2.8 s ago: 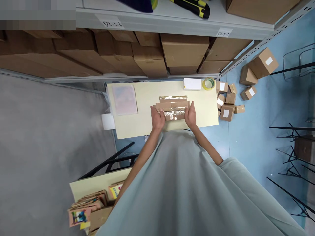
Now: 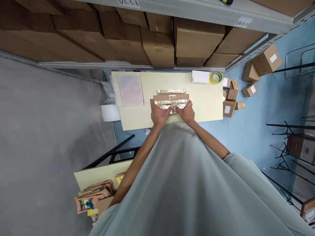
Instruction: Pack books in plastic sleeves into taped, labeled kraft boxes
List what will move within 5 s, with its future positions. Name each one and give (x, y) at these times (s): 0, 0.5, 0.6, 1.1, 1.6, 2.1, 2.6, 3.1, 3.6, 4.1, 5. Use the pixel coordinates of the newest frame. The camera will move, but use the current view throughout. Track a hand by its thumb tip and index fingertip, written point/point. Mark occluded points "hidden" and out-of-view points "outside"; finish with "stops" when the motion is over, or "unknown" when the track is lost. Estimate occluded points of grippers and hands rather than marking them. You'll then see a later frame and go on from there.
small kraft cardboard box: (171, 102) (169, 104) (168, 103) (166, 107) (167, 108) (169, 107) (166, 107) (174, 115) (179, 107) (166, 107) (167, 113)
left hand: (173, 107)/(157, 103) (172, 107)/(158, 103) (170, 107)/(159, 103) (166, 109)/(160, 103) unknown
right hand: (175, 105)/(187, 100) (175, 105)/(188, 100) (176, 105)/(189, 99) (179, 104)/(186, 100) (191, 113)/(192, 113) (185, 115)/(187, 111) (189, 108)/(194, 103) (200, 112)/(202, 110) (212, 114)/(212, 112) (193, 111)/(191, 113) (184, 117)/(190, 110)

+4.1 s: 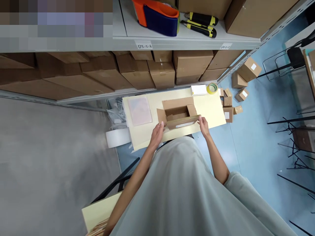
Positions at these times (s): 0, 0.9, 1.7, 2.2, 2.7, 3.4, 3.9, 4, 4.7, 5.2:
small kraft cardboard box: (180, 114) (179, 121) (178, 112) (166, 105) stops
pinkish book in plastic sleeve: (140, 111) (140, 111) (140, 111) (140, 111) (138, 110) (130, 107) (179, 116) (182, 116) (186, 110) (181, 111)
left hand: (163, 121)/(166, 125) (174, 134)/(171, 131) (168, 124)/(169, 124) (138, 119)/(132, 114) (139, 118)/(133, 115) (116, 107)/(132, 109) (169, 114)/(167, 117) (171, 113)/(171, 116) (180, 115)/(176, 114) (180, 117)/(174, 118)
right hand: (200, 116)/(198, 119) (192, 125)/(196, 118) (200, 111)/(200, 111) (158, 108)/(156, 103) (141, 114)/(145, 111) (138, 111)/(139, 110) (184, 119)/(185, 117) (187, 118)/(186, 117) (187, 111)/(189, 108) (182, 121)/(184, 106)

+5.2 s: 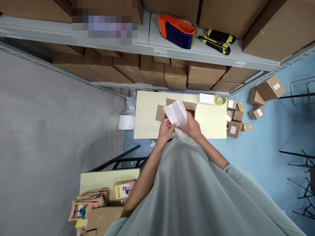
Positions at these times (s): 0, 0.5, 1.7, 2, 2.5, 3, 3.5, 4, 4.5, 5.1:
left hand: (177, 123)/(172, 121) (177, 122)/(173, 121) (160, 119)/(160, 116) (160, 119)/(160, 116) (172, 126)/(172, 121) (168, 123)/(168, 116) (169, 115)/(164, 98) (168, 116)/(167, 106) (169, 115)/(170, 114) (170, 116)/(170, 116)
right hand: (178, 126)/(184, 113) (184, 120)/(184, 113) (183, 118)/(179, 115) (187, 117)/(184, 113) (193, 124)/(190, 120) (193, 127)/(190, 121) (192, 117)/(197, 104) (192, 118)/(193, 114) (196, 118)/(194, 115) (196, 117)/(195, 115)

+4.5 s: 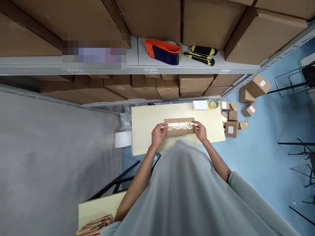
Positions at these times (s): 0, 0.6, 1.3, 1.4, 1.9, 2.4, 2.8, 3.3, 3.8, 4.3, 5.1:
orange and blue tape dispenser: (163, 51) (163, 51) (160, 50) (161, 49) (162, 51) (177, 124) (179, 128) (181, 131) (182, 133) (184, 134) (186, 135)
left hand: (167, 127)/(167, 125) (168, 127)/(168, 127) (167, 127)/(167, 128) (167, 127)/(167, 127) (167, 127)/(167, 127) (168, 128)/(169, 127) (166, 127)/(169, 125) (169, 129)/(170, 127) (169, 134)/(171, 132) (167, 139)/(170, 138) (168, 143)/(173, 141)
right hand: (193, 125)/(191, 123) (194, 124)/(192, 122) (154, 53)/(163, 45) (157, 55)/(167, 47) (162, 60)/(167, 53) (175, 128)/(178, 127) (178, 134)/(181, 131) (181, 137)/(184, 133) (184, 139)/(185, 133) (185, 143)/(186, 134) (187, 145)/(191, 139)

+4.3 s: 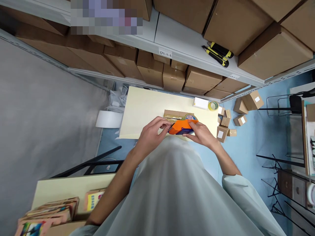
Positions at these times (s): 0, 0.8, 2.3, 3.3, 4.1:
orange and blue tape dispenser: (183, 126) (186, 127) (183, 130) (189, 140) (182, 119)
left hand: (169, 126)/(171, 126) (170, 130)/(174, 129) (163, 130)/(164, 131) (157, 130)/(156, 131) (160, 117)/(159, 117)
right hand: (182, 135)/(186, 127) (185, 137)/(190, 133) (182, 137)/(187, 130) (186, 146)/(191, 143) (173, 124)/(185, 122)

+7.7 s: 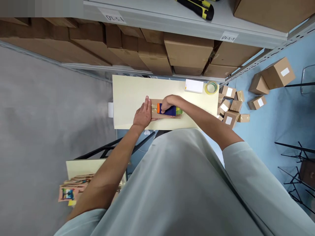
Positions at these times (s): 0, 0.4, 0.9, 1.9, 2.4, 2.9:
small kraft cardboard box: (165, 109) (166, 109) (167, 109) (166, 109) (162, 111) (159, 112)
orange and blue tape dispenser: (169, 109) (189, 110) (203, 110) (202, 111) (183, 86) outside
left hand: (158, 114)/(149, 99) (157, 115)/(149, 99) (158, 115)/(149, 99) (161, 120)/(149, 100) (159, 118)/(152, 102) (158, 122)/(153, 102)
right hand: (164, 115)/(170, 115) (180, 118)/(189, 116) (193, 115)/(203, 117) (197, 119)/(198, 115) (178, 91)/(188, 89) outside

